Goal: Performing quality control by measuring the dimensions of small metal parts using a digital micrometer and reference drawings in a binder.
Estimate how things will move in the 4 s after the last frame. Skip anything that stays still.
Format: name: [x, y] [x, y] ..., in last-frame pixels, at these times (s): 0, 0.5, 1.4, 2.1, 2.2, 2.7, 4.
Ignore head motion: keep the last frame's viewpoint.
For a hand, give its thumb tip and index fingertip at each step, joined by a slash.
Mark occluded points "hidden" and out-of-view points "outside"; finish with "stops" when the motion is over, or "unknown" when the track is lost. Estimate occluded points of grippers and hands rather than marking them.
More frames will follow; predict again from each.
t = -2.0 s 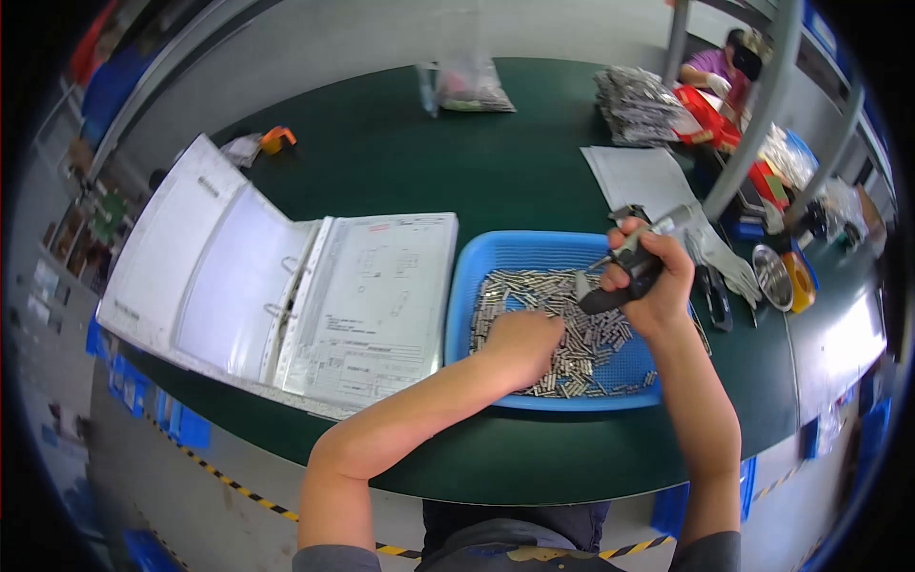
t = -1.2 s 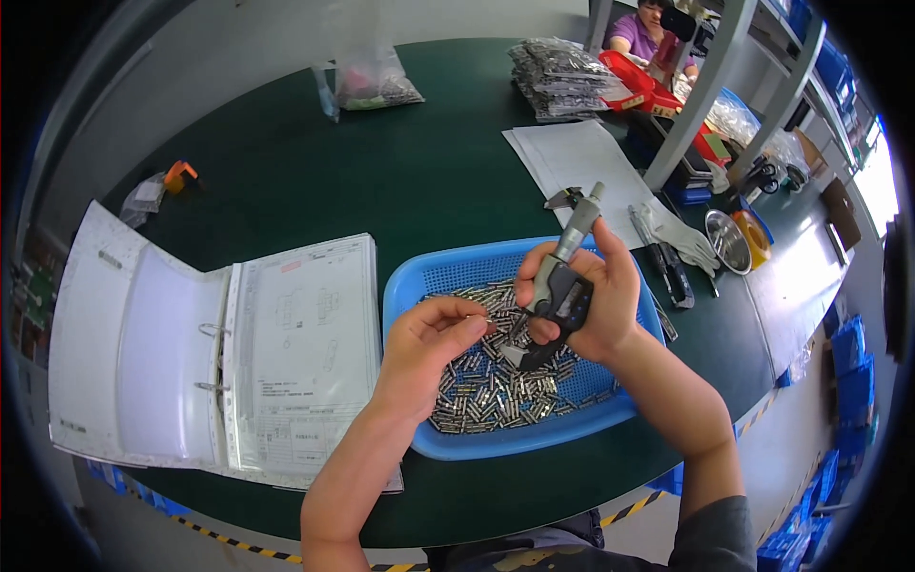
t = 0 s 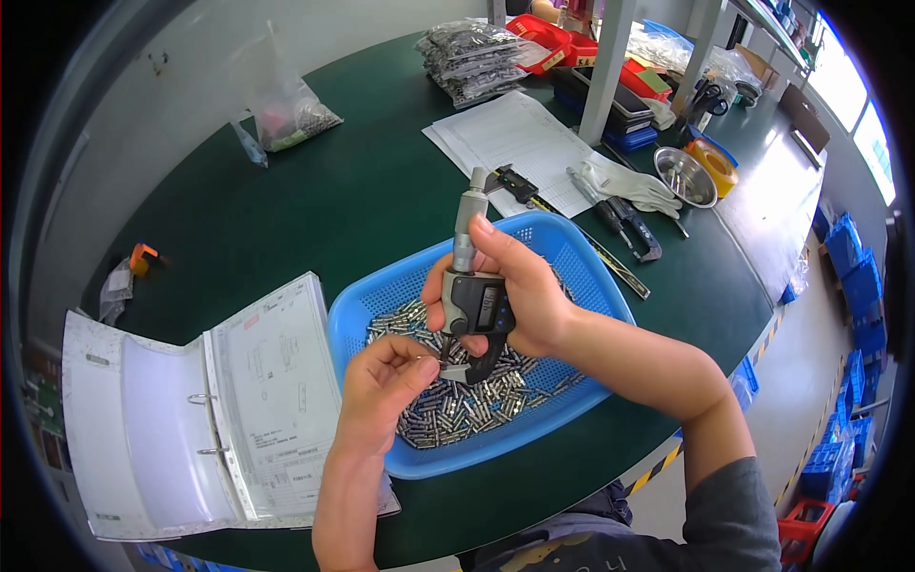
small metal pin: [436, 359] [428, 360] [417, 350] [438, 361] [439, 360] [424, 358] [432, 360]
left hand: [430, 365]/[428, 353] [428, 364]/[429, 352] [407, 353]/[412, 336] [428, 363]/[420, 344] [429, 363]/[422, 344] [411, 355]/[406, 340] [420, 359]/[418, 348]

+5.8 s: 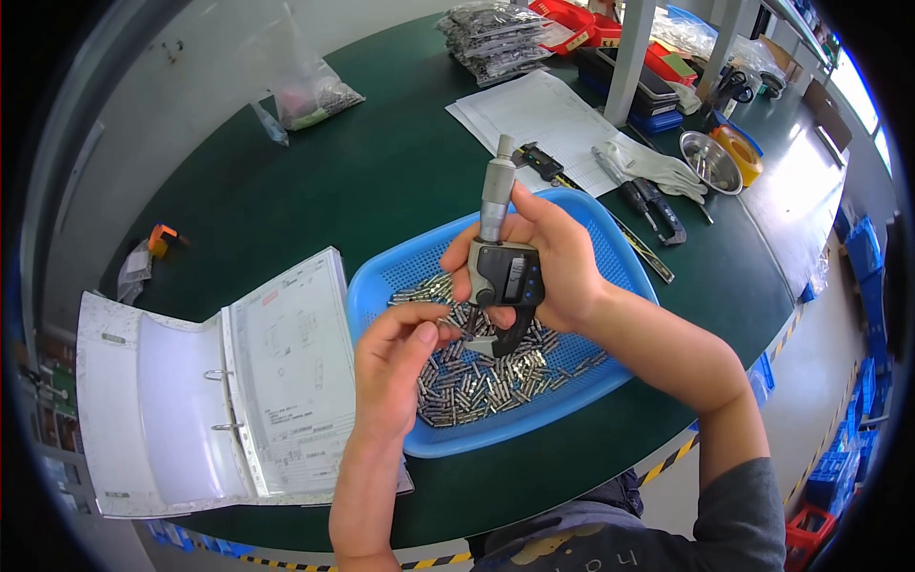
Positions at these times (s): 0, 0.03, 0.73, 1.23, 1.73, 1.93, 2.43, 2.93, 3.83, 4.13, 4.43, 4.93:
digital micrometer: [499, 265] [494, 266] [493, 271] [490, 273] [483, 279] [490, 261] [490, 259] [492, 267] [494, 269] stops
small metal pin: [442, 323] [439, 327] [457, 343] [455, 346] [453, 348] hidden hidden hidden hidden hidden hidden hidden
left hand: [428, 332]/[430, 317] [430, 334]/[431, 316] [456, 352]/[446, 323] unknown
right hand: [518, 178]/[451, 263] [518, 178]/[450, 263] [509, 187]/[451, 270] [501, 188]/[452, 277] [490, 194]/[443, 284] [510, 173]/[446, 260] [515, 171]/[444, 255] [513, 182]/[451, 264] [506, 180]/[451, 274] [505, 183]/[441, 267] [510, 182]/[445, 269] [503, 187]/[448, 277]

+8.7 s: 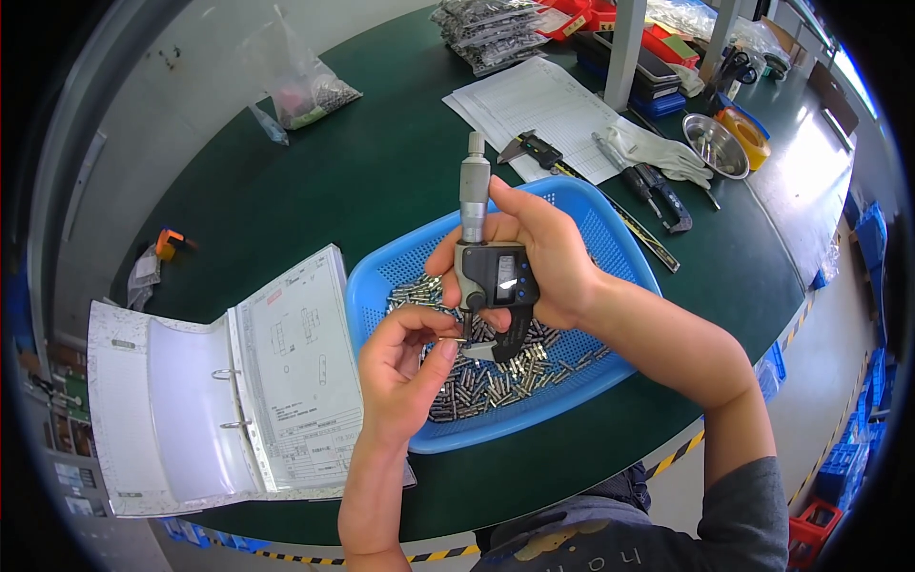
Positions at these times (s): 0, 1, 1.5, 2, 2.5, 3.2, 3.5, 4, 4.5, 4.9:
digital micrometer: [485, 266] [488, 247] [490, 254] [493, 249] [494, 241] [490, 256] stops
small metal pin: hidden hidden hidden hidden [438, 301] [449, 331] stops
left hand: [452, 346]/[445, 323] [468, 357]/[460, 336] [494, 363]/[485, 351] [497, 371]/[495, 361] [451, 326]/[452, 307] [442, 337]/[437, 315] [443, 338]/[438, 316] [443, 337]/[439, 318] [440, 337]/[436, 319] [449, 340]/[441, 317]
right hand: [499, 177]/[441, 269] [513, 159]/[439, 242] [514, 162]/[441, 250] [514, 161]/[444, 246] [524, 152]/[448, 236] [511, 178]/[445, 252] [511, 171]/[446, 255] [500, 171]/[443, 262] [506, 172]/[442, 258] [502, 168]/[448, 264]

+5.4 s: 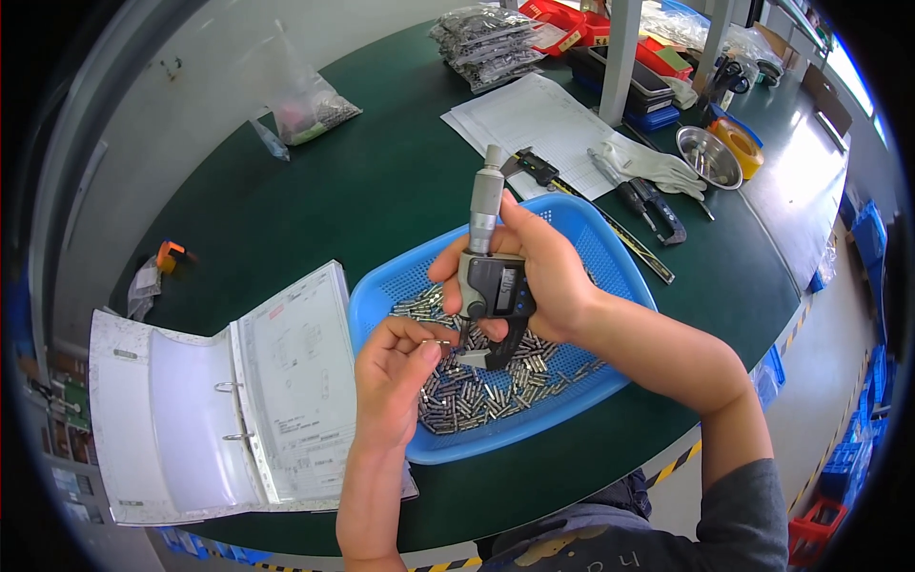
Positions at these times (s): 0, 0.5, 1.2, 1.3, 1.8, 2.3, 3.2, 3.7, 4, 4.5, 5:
digital micrometer: [488, 277] [487, 279] [490, 285] [497, 283] [502, 276] [503, 283] [510, 259] [504, 255] [500, 260] [475, 280] [482, 285]
small metal pin: [436, 342] [453, 351] [474, 353] [478, 352] [490, 345] [490, 339] hidden hidden hidden hidden hidden
left hand: [436, 347]/[431, 334] [449, 358]/[443, 330] [465, 355]/[452, 335] [471, 352]/[460, 334] [491, 354]/[480, 330] [492, 350]/[482, 330] [514, 380]/[512, 360] [507, 396]/[497, 387] [498, 394]/[490, 383] [422, 343]/[409, 334] [444, 350]/[429, 344]
right hand: [506, 190]/[442, 273] [501, 192]/[442, 277] [498, 196]/[455, 290] [502, 193]/[465, 287] [511, 184]/[472, 278] [508, 195]/[472, 282] [537, 174]/[473, 247] [526, 179]/[464, 247] [517, 181]/[460, 251] [489, 199]/[437, 280] [502, 198]/[442, 280]

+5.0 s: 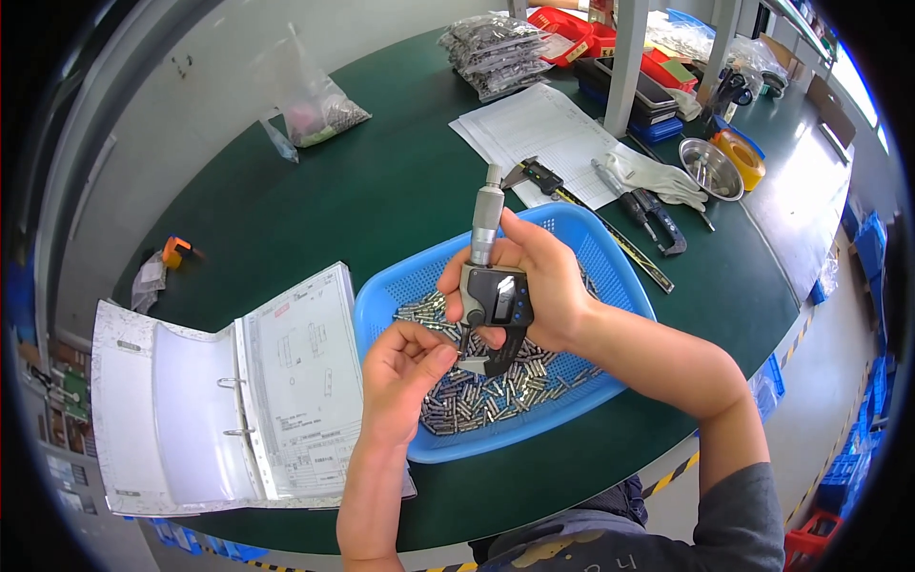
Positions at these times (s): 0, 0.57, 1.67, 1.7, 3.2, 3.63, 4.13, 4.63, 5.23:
digital micrometer: [488, 287] [491, 277] [392, 326] [396, 323] [707, 408] [737, 423] [820, 365] [804, 209] [807, 202]
left hand: [448, 351]/[433, 344] [442, 352]/[429, 340] [445, 322]/[421, 278] [439, 322]/[416, 279] [697, 422]/[690, 425] [733, 439]/[722, 442] [825, 374]/[815, 369] [810, 218]/[808, 217] [812, 203]/[805, 203]
right hand: [509, 204]/[449, 282] [499, 201]/[448, 282] [415, 401]/[398, 308] [430, 403]/[414, 312] [717, 566]/[718, 560] [721, 565]/[713, 564] [811, 498]/[806, 499] [851, 363]/[848, 367] [808, 135]/[805, 136]

